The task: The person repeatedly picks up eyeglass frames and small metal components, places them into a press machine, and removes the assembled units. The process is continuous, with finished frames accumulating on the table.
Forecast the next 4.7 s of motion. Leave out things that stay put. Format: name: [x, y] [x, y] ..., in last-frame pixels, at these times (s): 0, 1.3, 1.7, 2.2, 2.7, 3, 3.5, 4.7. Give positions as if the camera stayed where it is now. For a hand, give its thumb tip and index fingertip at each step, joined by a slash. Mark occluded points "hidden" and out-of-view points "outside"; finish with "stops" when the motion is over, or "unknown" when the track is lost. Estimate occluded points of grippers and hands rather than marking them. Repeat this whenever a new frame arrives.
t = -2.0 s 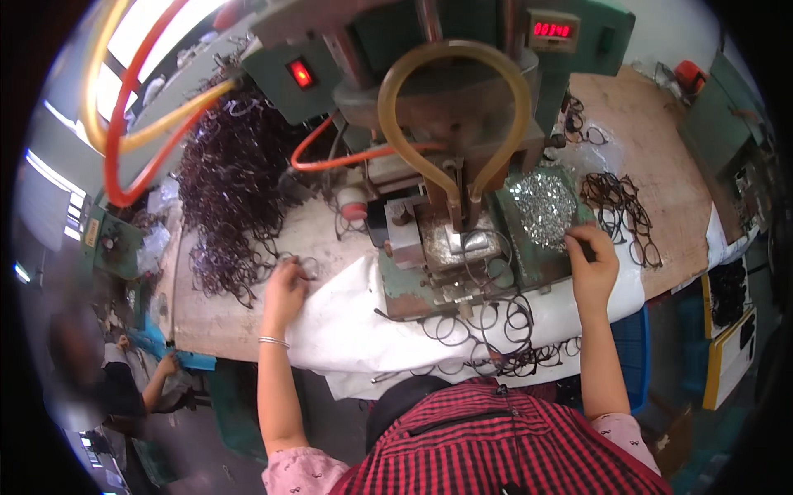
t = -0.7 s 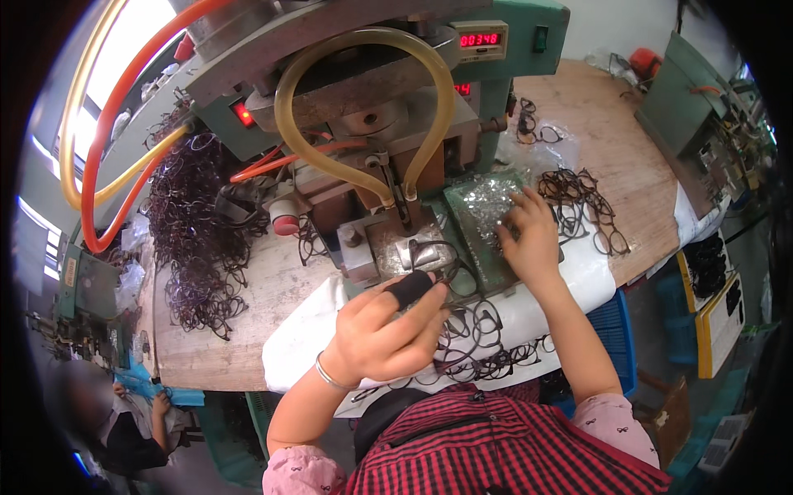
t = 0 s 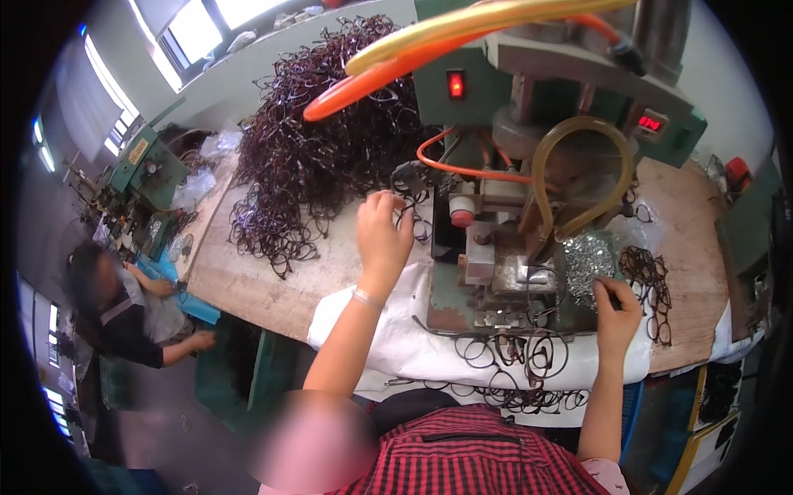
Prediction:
dark eyeglass frame: [411, 220] [417, 178] [414, 165] [537, 299] [536, 292] [534, 299] [534, 299] hidden
dark eyeglass frame: hidden hidden hidden [395, 241] [395, 241] [395, 241] [372, 243] [547, 297]
left hand: [409, 211]/[399, 200] [435, 201]/[416, 180] [446, 198]/[430, 178] [517, 338]/[521, 344] [530, 327]/[536, 332] [465, 349]/[476, 342] [366, 243]/[372, 237] [510, 331]/[514, 339]
right hand: [598, 288]/[601, 283] [526, 262]/[546, 227] [532, 259]/[552, 214] [585, 326]/[595, 314] [576, 278]/[580, 270] [595, 265]/[598, 257] [585, 278]/[588, 269] [590, 299]/[598, 292]

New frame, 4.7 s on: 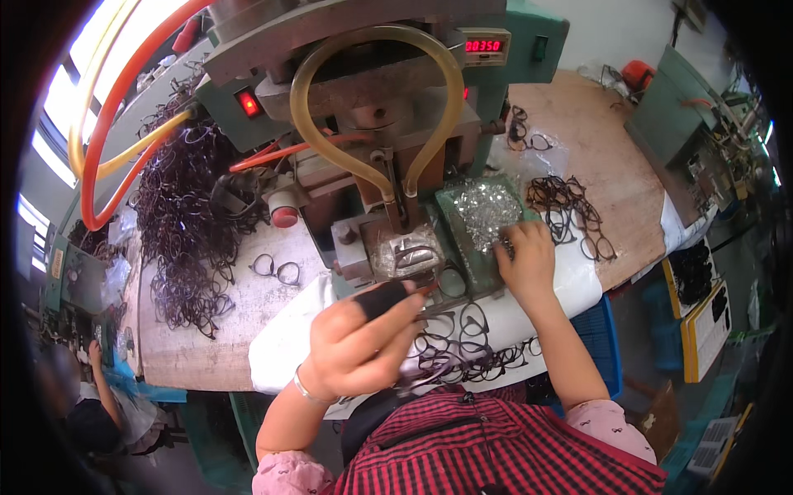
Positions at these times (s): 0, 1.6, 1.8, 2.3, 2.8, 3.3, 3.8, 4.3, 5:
dark eyeglass frame: [275, 269] [277, 281] [264, 280] [432, 286] [461, 307] [430, 268] [430, 268] hidden hidden
dark eyeglass frame: hidden hidden hidden hidden hidden [212, 303] [251, 290] [248, 212] [452, 279]
left hand: [407, 321]/[407, 331] [280, 279]/[278, 279] [249, 291]/[245, 287] [376, 314]/[380, 313] [436, 314]/[435, 312] [203, 303]/[203, 297] [242, 288]/[245, 280] [243, 233]/[247, 226] [439, 317]/[422, 329]
right hand: [502, 247]/[507, 238] [424, 239]/[432, 208] [414, 238]/[424, 195] [483, 235]/[486, 217] [506, 217]/[507, 211] [491, 219]/[489, 208] [463, 243]/[457, 227] [404, 240]/[412, 201] [501, 224]/[505, 219]

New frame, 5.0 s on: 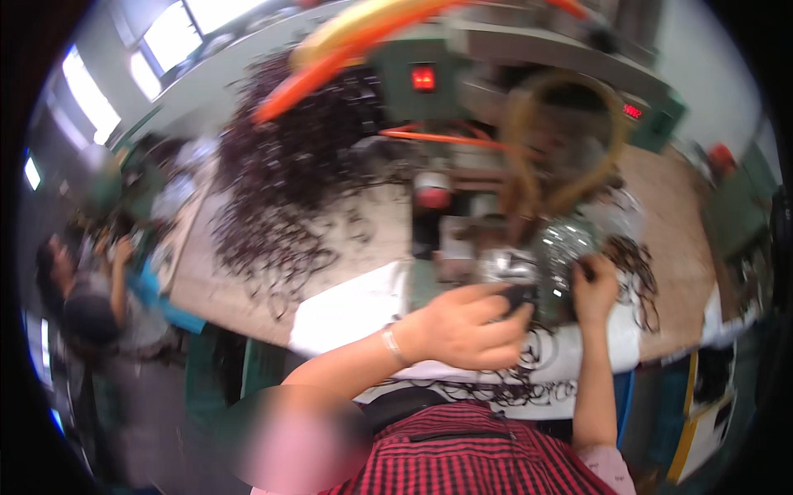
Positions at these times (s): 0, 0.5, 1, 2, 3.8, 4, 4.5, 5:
dark eyeglass frame: [527, 303] [534, 284] [534, 284] hidden hidden hidden hidden hidden
dark eyeglass frame: hidden [290, 274] [311, 270] [535, 288] [514, 289] hidden hidden hidden
dark eyeglass frame: hidden hidden hidden hidden [372, 234] [402, 184] [531, 286] [524, 288]
left hand: [519, 332]/[505, 336] [278, 268]/[268, 262] [306, 247]/[302, 253] [493, 317]/[481, 316] [357, 234]/[355, 225] [392, 191]/[390, 172] [510, 322]/[518, 327] [455, 346]/[462, 342]
right hand: [580, 268]/[585, 265] [583, 265]/[584, 258] [586, 294]/[588, 285] [568, 283]/[577, 270] [521, 257]/[537, 223] [515, 251]/[526, 217] [572, 269]/[577, 264] [571, 268]/[574, 262]

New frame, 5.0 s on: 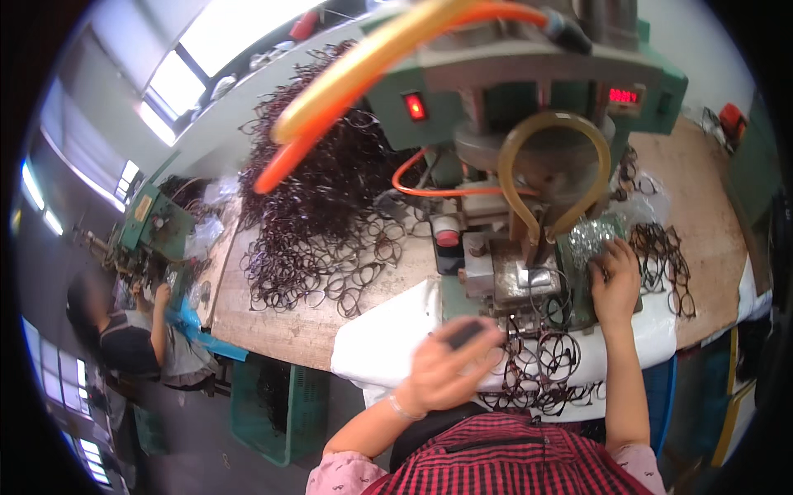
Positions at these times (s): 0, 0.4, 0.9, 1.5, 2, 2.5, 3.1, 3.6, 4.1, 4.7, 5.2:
dark eyeglass frame: hidden [378, 240] [398, 278] [457, 318] [549, 293] [551, 294] [551, 294] hidden hidden hidden hidden
dark eyeglass frame: hidden hidden hidden hidden hidden [376, 262] [410, 257] [394, 205] [554, 294] stops
left hand: [484, 358]/[490, 354] [389, 226]/[380, 225] [384, 252]/[387, 249] [474, 316]/[483, 306] [537, 306]/[547, 321] [359, 252]/[356, 248] [395, 240]/[406, 240] [380, 213]/[393, 192] [538, 304]/[554, 323] [371, 214]/[380, 220] [385, 228]/[379, 228]
right hand: [599, 264]/[602, 259] [594, 256]/[597, 250] [551, 261]/[563, 227] [571, 279]/[575, 251] [606, 258]/[608, 252] [603, 266]/[604, 257] [561, 270]/[564, 247] [531, 268]/[548, 224] [603, 265]/[607, 262] [616, 273]/[618, 267] [604, 292]/[605, 283]

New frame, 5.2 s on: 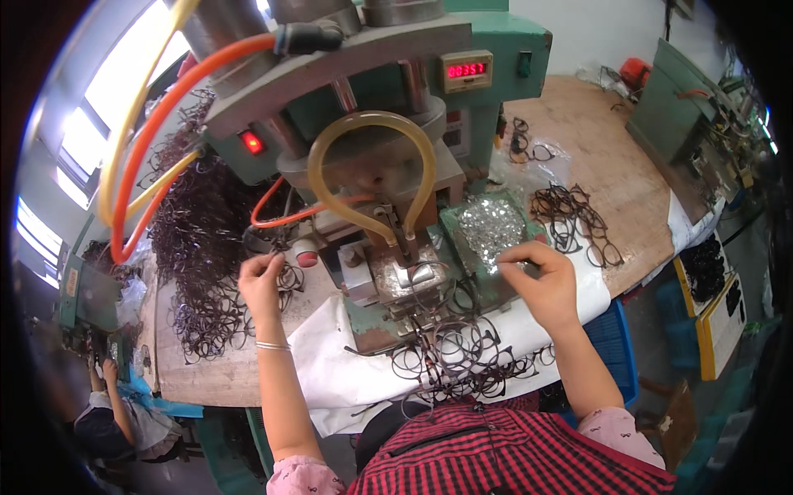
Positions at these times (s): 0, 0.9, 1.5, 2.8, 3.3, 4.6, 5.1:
dark eyeglass frame: [283, 277] [394, 365] [457, 298] [430, 296] hidden hidden hidden
brown eyeglass frame: hidden hidden hidden [263, 295] [277, 298] [294, 237] [245, 338]
left hand: [280, 257]/[275, 257] [372, 331]/[399, 325] [439, 297]/[465, 313] [259, 302]/[249, 290] [270, 312]/[246, 300] [299, 258]/[285, 238] [231, 334]/[237, 323]
right hand: [505, 268]/[503, 259] [497, 258]/[497, 238] [517, 229]/[515, 225] [418, 256]/[426, 223] [435, 255]/[439, 225] [413, 263]/[428, 226] [469, 296]/[466, 266]

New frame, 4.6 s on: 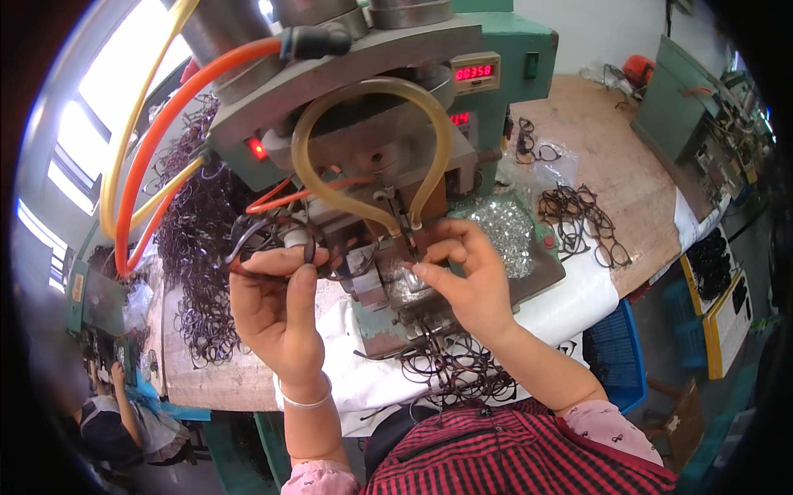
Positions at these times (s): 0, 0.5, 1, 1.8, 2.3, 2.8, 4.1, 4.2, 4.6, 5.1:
brown eyeglass frame: [301, 247] [253, 346] [293, 414] [322, 369] [323, 382] [355, 383] hidden hidden hidden hidden
dark eyeglass frame: hidden hidden hidden hidden hidden hidden hidden [255, 291] [245, 353] [461, 338]
bunch of dark eyeglass frames: [452, 363] [452, 363] [440, 370] [407, 441] [391, 428] stops
left hand: [306, 269]/[291, 249] [239, 342]/[245, 331] [293, 409]/[284, 402] [313, 369]/[311, 366] [318, 378]/[312, 384] [347, 380]/[344, 365] [244, 287]/[241, 286] [242, 282]/[244, 286] [220, 344]/[234, 334] [453, 330]/[474, 318]
right hand: [421, 270]/[435, 232] [477, 302]/[474, 272] [464, 399]/[450, 382] [399, 402]/[390, 397] [550, 394]/[556, 386] [400, 372]/[390, 383] [432, 375]/[428, 388] [424, 392]/[424, 400] [537, 291]/[534, 289] [535, 273]/[537, 267]

